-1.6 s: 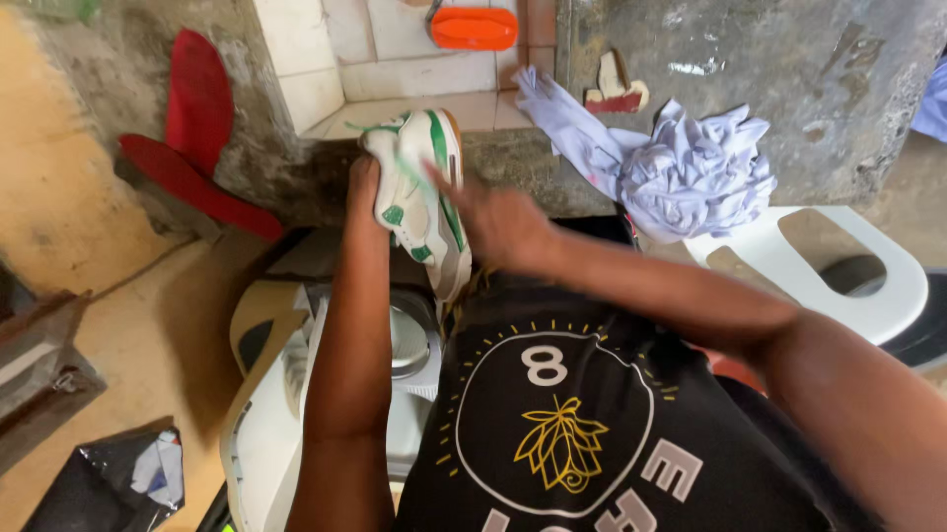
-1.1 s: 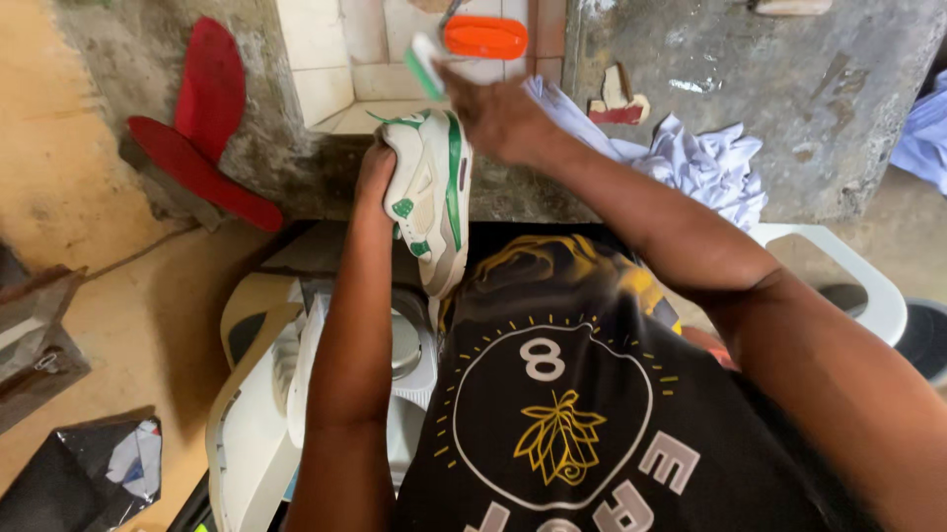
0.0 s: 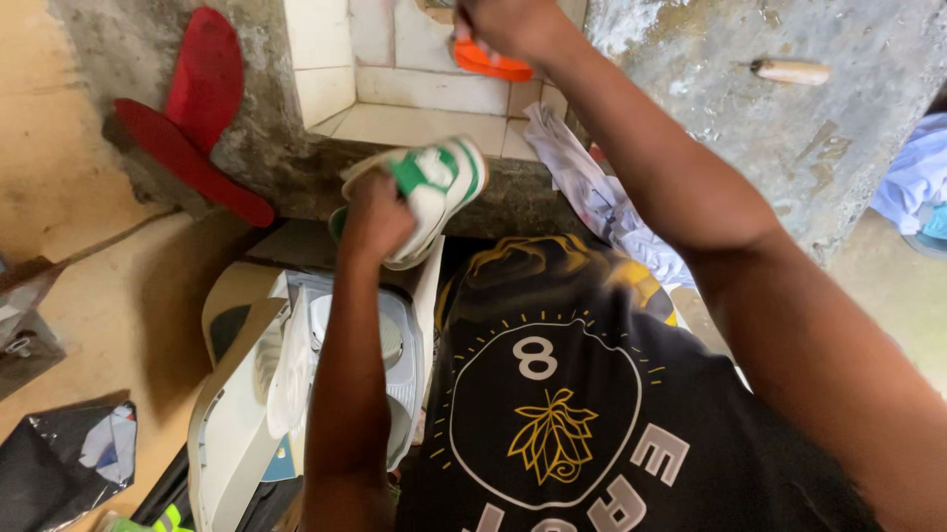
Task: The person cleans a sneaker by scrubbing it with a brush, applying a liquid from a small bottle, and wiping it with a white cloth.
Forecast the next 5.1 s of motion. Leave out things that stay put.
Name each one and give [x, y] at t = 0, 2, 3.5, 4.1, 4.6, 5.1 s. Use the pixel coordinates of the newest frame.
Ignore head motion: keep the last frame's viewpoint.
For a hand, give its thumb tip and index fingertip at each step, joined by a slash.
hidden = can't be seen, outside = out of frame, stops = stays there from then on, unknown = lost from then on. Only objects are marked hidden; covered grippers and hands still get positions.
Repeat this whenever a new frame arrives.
white and green sneaker: [422, 192] [421, 190] [460, 191] [475, 226] [492, 227] [487, 235]
green and white scrub brush: hidden hidden [571, 113] [491, 239] [600, 157] [510, 256]
left hand: [419, 189]/[413, 183] [472, 209]/[465, 206] [438, 152]/[446, 142] [512, 173]/[525, 170] [516, 185]/[529, 184] [515, 208]/[528, 206]
right hand: [483, 11]/[478, 45] outside [591, 197]/[586, 134] [535, 260]/[535, 201] [639, 192]/[673, 158] [556, 245]/[572, 203]

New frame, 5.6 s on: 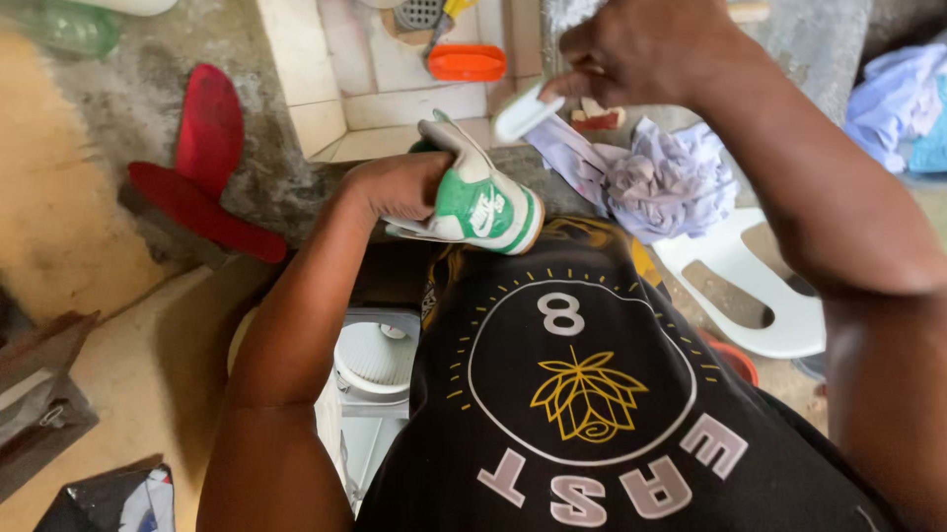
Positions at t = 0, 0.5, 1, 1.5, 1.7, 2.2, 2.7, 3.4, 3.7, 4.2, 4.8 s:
white and green sneaker: [473, 199] [444, 176] [445, 199] [452, 195] [440, 197] [450, 188] [452, 177] [459, 166] [451, 163] [464, 189] [468, 210]
green and white scrub brush: [528, 111] [459, 244] [497, 174] [512, 158] [473, 209] [518, 117] [463, 186] [570, 105] [573, 53] [542, 130] [467, 181]
left hand: [469, 221]/[479, 205] [457, 197]/[471, 183] [457, 172]/[473, 167] [462, 153]/[474, 154] [466, 152]/[477, 157] [465, 137]/[476, 147] [468, 140]/[477, 134] [407, 162]/[440, 159] [354, 75]/[441, 91] [419, 75]/[471, 107] [426, 103]/[480, 128]
right hand: [546, 101]/[590, 77] [510, 218]/[523, 189] [518, 177]/[551, 152] [540, 166]/[562, 130] [493, 206]/[530, 174] [539, 123]/[578, 96] [507, 168]/[524, 128] [599, 73]/[590, 92] [602, 78]/[588, 89] [547, 152]/[587, 108] [488, 166]/[515, 128]

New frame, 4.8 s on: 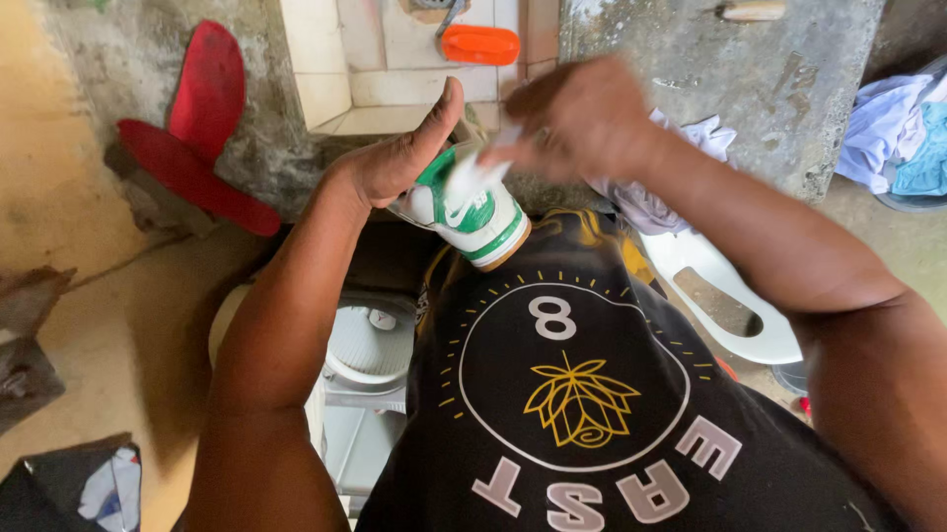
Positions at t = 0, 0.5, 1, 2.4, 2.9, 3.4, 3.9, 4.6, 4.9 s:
white and green sneaker: [471, 204] [469, 205] [459, 194] [412, 211] [406, 216] [408, 221] [389, 219] [401, 207] [373, 200]
green and white scrub brush: [473, 174] [460, 145] [471, 201] [434, 183] [446, 151] [412, 157] [367, 253] [378, 235] [538, 79]
left hand: [439, 87]/[488, 119] [445, 88]/[504, 123] [427, 79]/[468, 183] [382, 160]/[406, 160] [363, 177]/[400, 201] [368, 192]/[388, 218] [338, 150]/[395, 204] [346, 126]/[420, 200] [249, 157]/[357, 191]
right hand: [498, 161]/[527, 123] [479, 163]/[523, 105] [494, 189]/[530, 151] [452, 186]/[474, 182] [455, 163]/[487, 150] [442, 168]/[461, 162] [410, 255]/[440, 218] [431, 232]/[463, 186] [562, 97]/[594, 94]

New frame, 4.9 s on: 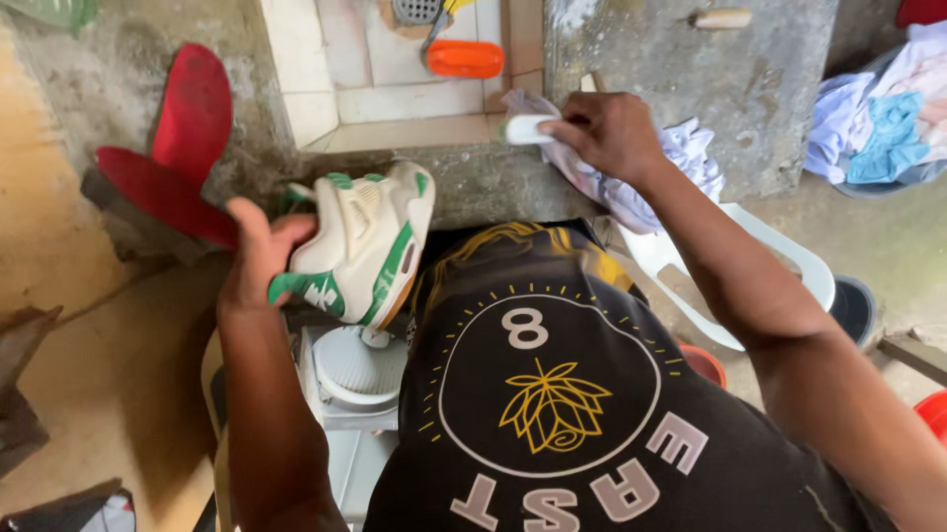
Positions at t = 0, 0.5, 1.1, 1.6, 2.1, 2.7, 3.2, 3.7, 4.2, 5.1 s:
white and green sneaker: [363, 241] [339, 229] [371, 211] [396, 199] [387, 173] [360, 197] [358, 193] [367, 178] [334, 204] [334, 204]
green and white scrub brush: [530, 130] [681, 49] stops
small round white cup: hidden hidden outside outside outside [630, 33] [596, 60] stops
small clear plastic bottle: hidden hidden hidden hidden hidden hidden hidden hidden [598, 90] [567, 194]
small white bottle cap: hidden hidden hidden hidden hidden hidden hidden hidden [592, 85] [543, 189]
left hand: [236, 207]/[345, 231] [214, 238]/[305, 216] [307, 236]/[351, 218] [402, 231]/[398, 219] [391, 207]/[390, 188] [406, 228]/[396, 228] [424, 222]/[400, 227] [420, 226]/[390, 222] [509, 149]/[497, 109] [537, 206]/[538, 169]
right hand: [545, 136]/[574, 131] [650, 56]/[678, 31] outside outside outside [634, 52]/outside outside unknown

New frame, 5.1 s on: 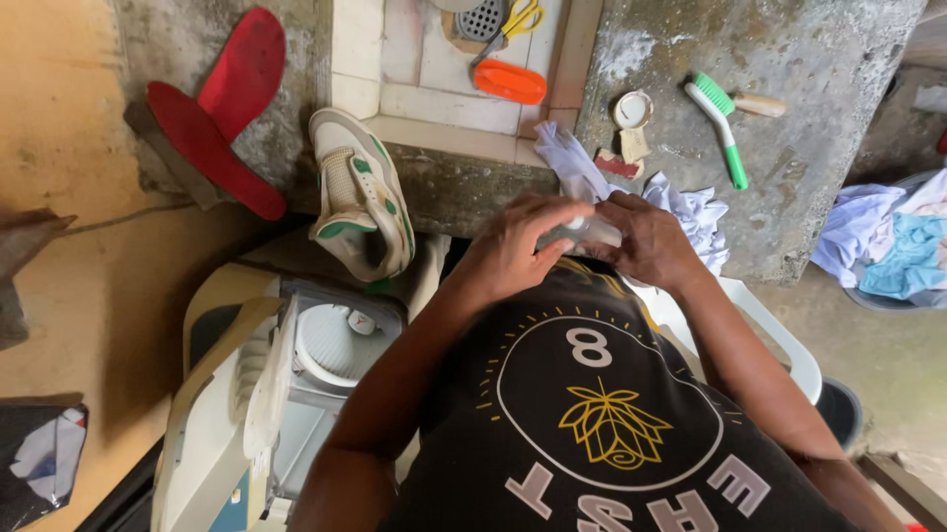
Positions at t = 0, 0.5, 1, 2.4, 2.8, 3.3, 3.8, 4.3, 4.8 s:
small clear plastic bottle: [595, 232] [605, 231] [628, 188] [694, 113] stops
small white bottle cap: [573, 222] [580, 228] [560, 182] [560, 155] [561, 153] [560, 151] [559, 149] [555, 150] [540, 158]
left hand: [568, 236]/[578, 202] [586, 243]/[590, 205] [566, 195]/[562, 181] [558, 170]/[562, 148] [555, 162]/[563, 144] [554, 161]/[562, 138] [555, 162]/[559, 138] [550, 160]/[554, 137] [534, 165]/[540, 147]
right hand: [583, 249]/[590, 211] [595, 247]/[595, 208] [624, 203]/[630, 165] [717, 134]/[703, 89] [721, 132]/[706, 87] [724, 133]/[705, 89] [717, 135]/[701, 89] [716, 131]/[699, 85] [684, 135]/[684, 89]

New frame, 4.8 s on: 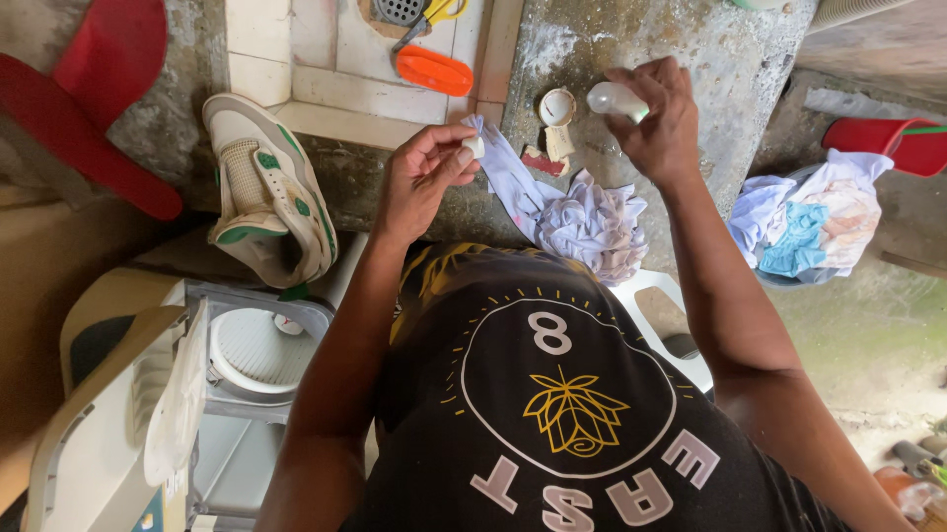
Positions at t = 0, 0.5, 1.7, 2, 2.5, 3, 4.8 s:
white and green sneaker: [269, 189] [269, 189] [269, 189] [269, 189] [288, 116] [322, 166] [345, 175]
small clear plastic bottle: [618, 102] [508, 181] [474, 223] [466, 223] [640, 32] outside outside
small white bottle cap: [473, 146] [474, 184] [434, 218] [430, 210] [674, 2] outside outside
left hand: [468, 154]/[472, 135] [475, 182]/[471, 169] [444, 222]/[437, 199] [449, 219]/[437, 200] [361, 201]/[342, 211] [358, 194]/[347, 221] [307, 199]/[335, 189]
right hand: [612, 121]/[611, 75] [507, 202]/[496, 153] [485, 241]/[465, 216] [487, 247]/[464, 225] [626, 66]/[630, 38] outside unknown

